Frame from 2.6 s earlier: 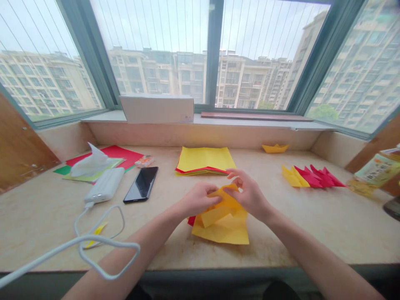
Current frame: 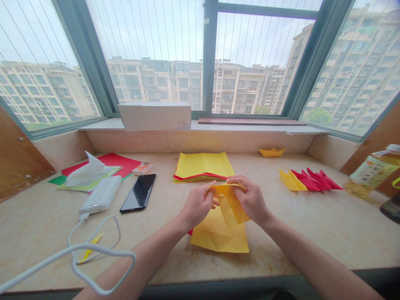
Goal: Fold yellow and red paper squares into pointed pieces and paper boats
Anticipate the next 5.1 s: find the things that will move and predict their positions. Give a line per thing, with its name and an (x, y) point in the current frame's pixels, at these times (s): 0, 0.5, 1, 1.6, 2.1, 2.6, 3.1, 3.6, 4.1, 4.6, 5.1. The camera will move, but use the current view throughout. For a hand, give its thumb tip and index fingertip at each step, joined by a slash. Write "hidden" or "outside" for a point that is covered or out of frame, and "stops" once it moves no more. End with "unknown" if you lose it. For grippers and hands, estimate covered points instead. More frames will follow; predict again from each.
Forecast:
yellow origami paper: (227, 202) (220, 203) (218, 204) (216, 205) (219, 205) (215, 205) (221, 194) (220, 194) (220, 194) (219, 197) (218, 204)
left hand: (217, 190)/(219, 181) (213, 189)/(215, 181) (210, 187)/(215, 189) (209, 187)/(208, 191) (214, 186)/(210, 189) (208, 184)/(205, 183) (217, 185)/(214, 177) (218, 187)/(214, 186) (219, 188)/(219, 185) (217, 185)/(217, 189) (220, 189)/(214, 195)
right hand: (234, 188)/(227, 185) (226, 191)/(222, 186) (226, 191)/(223, 188) (228, 191)/(223, 188) (230, 190)/(226, 186) (228, 193)/(223, 187) (231, 184)/(232, 175) (228, 187)/(230, 170) (228, 186)/(231, 168) (228, 189)/(227, 172) (228, 193)/(218, 182)

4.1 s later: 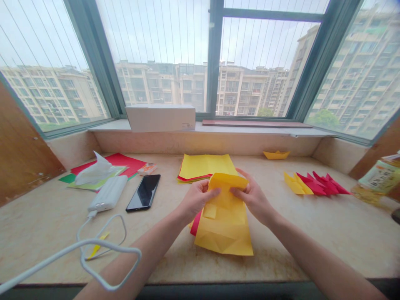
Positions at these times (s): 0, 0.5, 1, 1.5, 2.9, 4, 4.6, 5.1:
yellow origami paper: (224, 195) (223, 199) (221, 206) (223, 204) (228, 196) (235, 203) (233, 205) (230, 207)
left hand: (224, 190)/(223, 186) (221, 187)/(221, 191) (224, 190)/(218, 197) (222, 188)/(226, 193) (219, 182)/(221, 189) (226, 190)/(225, 196) (225, 188)/(224, 198) (222, 185)/(220, 194)
right hand: (232, 188)/(235, 170) (232, 190)/(231, 174) (232, 195)/(222, 183) (231, 198)/(217, 188) (244, 185)/(237, 172) (240, 182)/(240, 181) (238, 185)/(240, 187) (238, 189)/(243, 191)

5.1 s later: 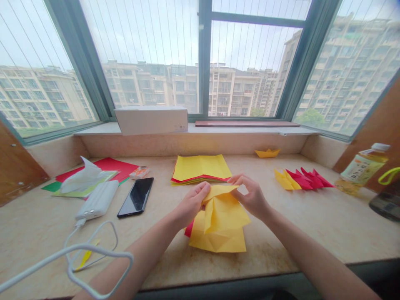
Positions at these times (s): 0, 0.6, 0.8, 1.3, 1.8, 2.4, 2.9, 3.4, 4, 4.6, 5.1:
yellow origami paper: (224, 207) (226, 205) (226, 204) (219, 206) (218, 203) (219, 204) (221, 211) (222, 214) (222, 215) (225, 214) (222, 212)
left hand: (214, 186)/(213, 194) (227, 208)/(224, 193) (226, 207)/(224, 191) (215, 186)/(216, 196) (214, 185)/(219, 193) (217, 188)/(219, 197) (224, 198)/(222, 203) (225, 199)/(223, 205) (222, 198)/(220, 203) (220, 193)/(222, 207) (219, 191)/(219, 206)
right hand: (230, 188)/(235, 190) (229, 187)/(230, 187) (230, 187)/(231, 187) (229, 189)/(227, 188) (230, 189)/(223, 191) (227, 195)/(220, 183) (224, 205)/(215, 195) (223, 201)/(218, 199) (226, 198)/(218, 193) (228, 195)/(224, 195) (228, 197)/(223, 196)

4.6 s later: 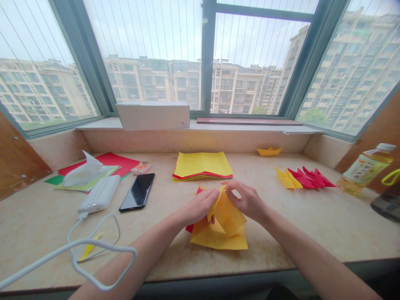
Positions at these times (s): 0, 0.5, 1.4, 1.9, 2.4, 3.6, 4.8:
yellow origami paper: (226, 211) (223, 208) (213, 202) (221, 203) (224, 211) (216, 190) (217, 200)
left hand: (222, 189)/(223, 204) (220, 188)/(220, 203) (215, 184)/(211, 181) (218, 190)/(216, 183) unknown
right hand: (229, 192)/(225, 192) (229, 194)/(224, 193) (230, 191)/(227, 193) (229, 186)/(229, 185) (222, 191)/(222, 181) (231, 190)/(223, 183) (224, 189)/(222, 189)

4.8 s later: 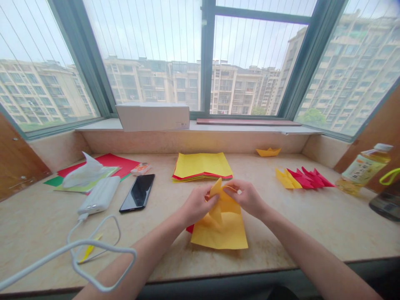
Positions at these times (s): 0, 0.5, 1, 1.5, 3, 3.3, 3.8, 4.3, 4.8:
yellow origami paper: (217, 200) (214, 187) (216, 185) (218, 183) (219, 189) stops
left hand: (221, 197)/(223, 197) (214, 184)/(214, 185) (215, 183)/(214, 180) (220, 189)/(214, 179) (217, 182)/(217, 187) (214, 179)/(218, 185) (213, 180)/(214, 183) (207, 182)/(214, 178) (214, 181)/(215, 183)
right hand: (224, 189)/(222, 190) (222, 189)/(218, 182) (222, 187)/(220, 184) (221, 186)/(221, 181) (224, 185)/(223, 177) (228, 184)/(223, 175) (232, 188)/(221, 179) (236, 186)/(225, 182) (230, 182)/(224, 178)

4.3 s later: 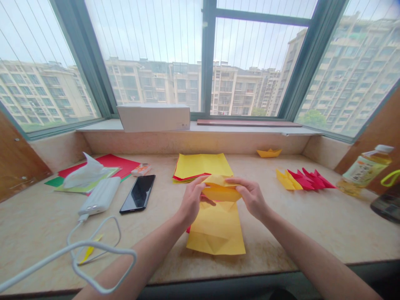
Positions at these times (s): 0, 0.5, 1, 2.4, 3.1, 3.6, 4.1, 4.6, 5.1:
yellow origami paper: (220, 188) (219, 188) (222, 190) (220, 188) (222, 185) (222, 194) (223, 198) (221, 196) (221, 183)
left hand: (207, 183)/(215, 179) (214, 182)/(215, 184) (215, 182)/(215, 180) (220, 197)/(218, 179) (213, 189)/(218, 186) (215, 195)/(215, 198) (217, 199)/(214, 207) (215, 193)/(211, 201) (218, 193)/(213, 196)
right hand: (236, 187)/(226, 184) (230, 183)/(225, 179) (231, 180)/(226, 179) (229, 190)/(225, 178) (226, 189)/(225, 177) (222, 196)/(221, 192) (221, 196)/(224, 202) (226, 188)/(227, 192) (225, 183)/(221, 179)

